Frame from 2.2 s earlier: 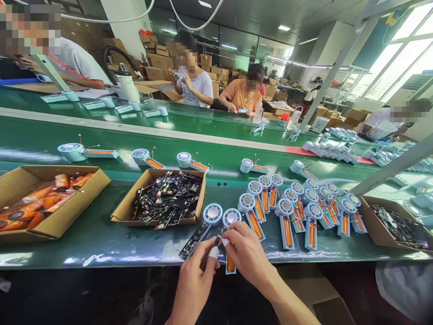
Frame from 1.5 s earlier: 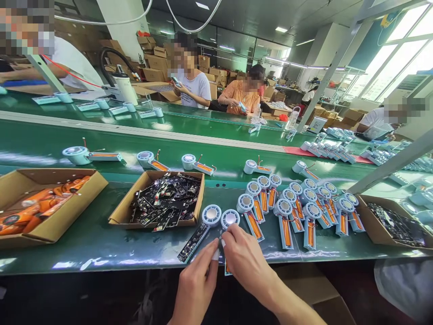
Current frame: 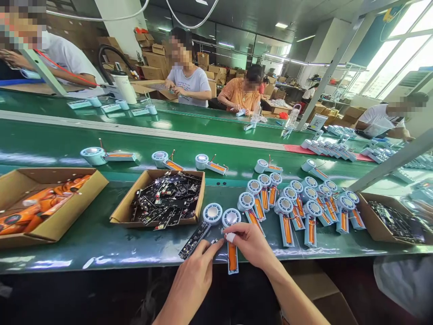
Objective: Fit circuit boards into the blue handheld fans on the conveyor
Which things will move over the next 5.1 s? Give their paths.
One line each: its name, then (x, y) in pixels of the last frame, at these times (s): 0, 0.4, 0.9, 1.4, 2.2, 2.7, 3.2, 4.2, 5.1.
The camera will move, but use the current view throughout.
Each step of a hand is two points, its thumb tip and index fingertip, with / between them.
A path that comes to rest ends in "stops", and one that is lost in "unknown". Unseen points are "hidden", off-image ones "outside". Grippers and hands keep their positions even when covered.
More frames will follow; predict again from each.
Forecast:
blue handheld fan: (204, 227) (204, 227) (204, 227) (204, 227) (204, 227) (204, 227) (204, 227) (204, 227) (213, 225)
blue handheld fan: (232, 237) (232, 235) (232, 235) (234, 234) (238, 242) (229, 240) (233, 248) (226, 233) (230, 219)
black circuit board: (214, 242) (212, 249) (221, 240) (224, 235) (250, 279) (259, 244) (232, 261) (235, 257) (227, 232)
left hand: (204, 255)/(224, 240) (210, 250)/(215, 238) (215, 255)/(223, 238) (216, 247)/(228, 236) (237, 247)/(239, 236) (227, 243)/(226, 232) (222, 242)/(231, 234) (228, 239)/(223, 227) (205, 233)/(218, 235)
right hand: (226, 236)/(219, 236) (230, 241)/(220, 240) (230, 239)/(221, 240) (228, 234)/(220, 239) (239, 252)/(242, 247) (249, 244)/(246, 237) (230, 264)/(242, 283) (239, 260)/(230, 235) (218, 241)/(225, 233)

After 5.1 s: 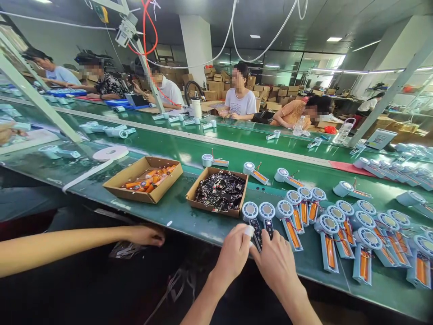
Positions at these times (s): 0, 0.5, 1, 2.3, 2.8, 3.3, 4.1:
blue handheld fan: (254, 223) (282, 178) hidden (341, 175) stops
blue handheld fan: (268, 223) (294, 178) hidden (351, 176) stops
black circuit board: (269, 229) hidden hidden (353, 179) stops
blue handheld fan: (255, 172) (255, 172) (255, 172) (260, 222) (261, 230) (253, 232) (256, 237)
blue handheld fan: (288, 178) (288, 178) (288, 178) (277, 221) (280, 225) stops
black circuit board: hidden hidden hidden hidden (197, 194) (237, 239) (235, 239)
left hand: (248, 227)/(257, 234) (251, 236)/(257, 245) (253, 237)/(258, 243) (214, 213)/(217, 207) (187, 188)/(189, 189) (243, 235)/(245, 235) (249, 237)/(247, 245)
right hand: (255, 241)/(261, 236) (292, 194)/(292, 194) unknown

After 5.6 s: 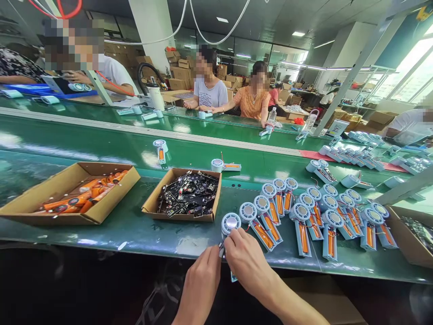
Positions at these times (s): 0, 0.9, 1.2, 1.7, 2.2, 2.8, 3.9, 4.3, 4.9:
black circuit board: (221, 246) (222, 248) (217, 243) (221, 245) (223, 252) (217, 251) (212, 252) (217, 248) (218, 247)
left hand: (216, 255)/(224, 254) (220, 250)/(226, 257) (215, 250)/(221, 245) (219, 249)/(224, 244) (224, 244)/(227, 251) (220, 249)/(222, 237) (219, 249)/(225, 241) (215, 255)/(223, 235) (216, 259)/(233, 251)
right hand: (229, 246)/(226, 253) (240, 240)/(234, 233) (247, 233)/(241, 228) (233, 244)/(225, 246) (231, 247)/(219, 248) (233, 239)/(227, 242) (230, 243)/(222, 237) (235, 242)/(228, 245) (235, 239)/(230, 240)

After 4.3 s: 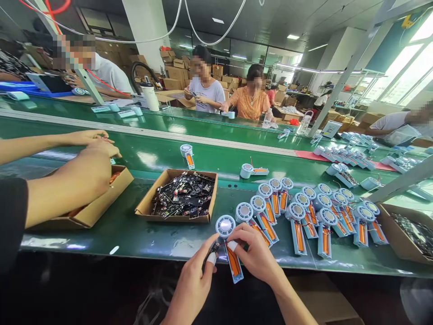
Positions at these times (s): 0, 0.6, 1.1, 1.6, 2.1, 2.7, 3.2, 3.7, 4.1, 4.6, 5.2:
blue handheld fan: (229, 243) (229, 244) (229, 244) (229, 244) (227, 246) (227, 247) (220, 246) (221, 249) (226, 248) (227, 242) (225, 239)
black circuit board: (214, 249) (215, 248) (212, 257) (219, 249) (216, 251) (245, 265) (251, 239) (230, 256) (243, 270) (237, 257) (228, 248)
left hand: (212, 256)/(220, 236) (213, 260)/(230, 251) (215, 258)/(220, 245) (214, 257)/(224, 245) (215, 254)/(222, 247) (232, 250)/(229, 240) (225, 244)/(222, 239) unknown
right hand: (232, 243)/(225, 245) (232, 239)/(227, 241) (228, 247)/(223, 247) (231, 246)/(223, 248) (225, 245)/(215, 249) (235, 250)/(232, 248) (241, 241)/(239, 234) (224, 257)/(233, 279) (236, 250)/(236, 270) (236, 262)/(232, 238) (236, 263)/(230, 234)

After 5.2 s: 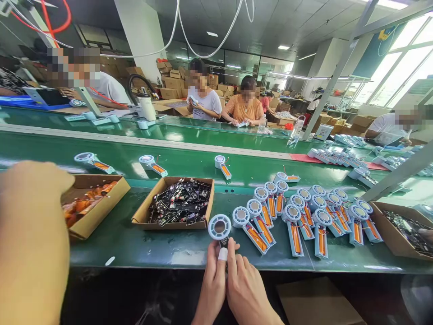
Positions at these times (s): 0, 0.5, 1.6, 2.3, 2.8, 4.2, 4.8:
blue handheld fan: (221, 243) (222, 227) (219, 220) stops
blue handheld fan: (248, 227) (248, 227) (247, 227) (250, 244) (255, 249) (251, 245) (247, 247)
black circuit board: (225, 253) (223, 232) (208, 233) stops
black circuit board: hidden hidden (250, 262) (220, 265) (226, 254) (230, 255) (233, 255)
left hand: (225, 249)/(222, 240) (194, 197)/(199, 199) (246, 263)/(242, 254) (227, 266)/(222, 264) (231, 258)/(234, 256) (230, 257)/(231, 255) (233, 260)/(237, 259)
right hand: (234, 268)/(227, 239) (228, 249)/(227, 225) (252, 232)/(244, 227) (250, 253)/(239, 254) (248, 254)/(238, 256) (248, 253)/(245, 260) (244, 253)/(240, 260)

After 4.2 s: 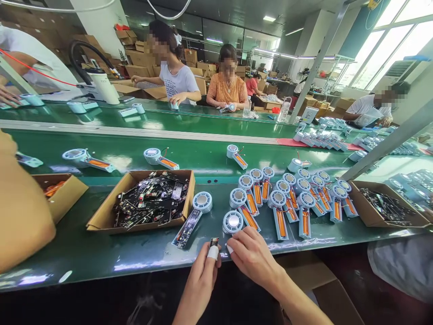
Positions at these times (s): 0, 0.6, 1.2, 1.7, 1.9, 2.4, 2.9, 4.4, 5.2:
blue handheld fan: (235, 236) (231, 238) (231, 240) (232, 239) (228, 241) (229, 243) (228, 243) (230, 241) (227, 243)
left hand: (213, 250)/(216, 246) (216, 253)/(222, 250) (212, 254)/(222, 248) (212, 252)/(223, 246) (206, 250)/(211, 239) (208, 254)/(216, 253) (214, 250)/(221, 249) (211, 252)/(219, 243) (204, 250)/(212, 240)
right hand: (232, 244)/(229, 251) (228, 244)/(224, 252) (225, 241)/(219, 247) (228, 240)/(219, 241) (247, 245)/(228, 240) (223, 244)/(222, 244) (224, 250)/(211, 247) (223, 242)/(215, 247) (231, 250)/(215, 243)

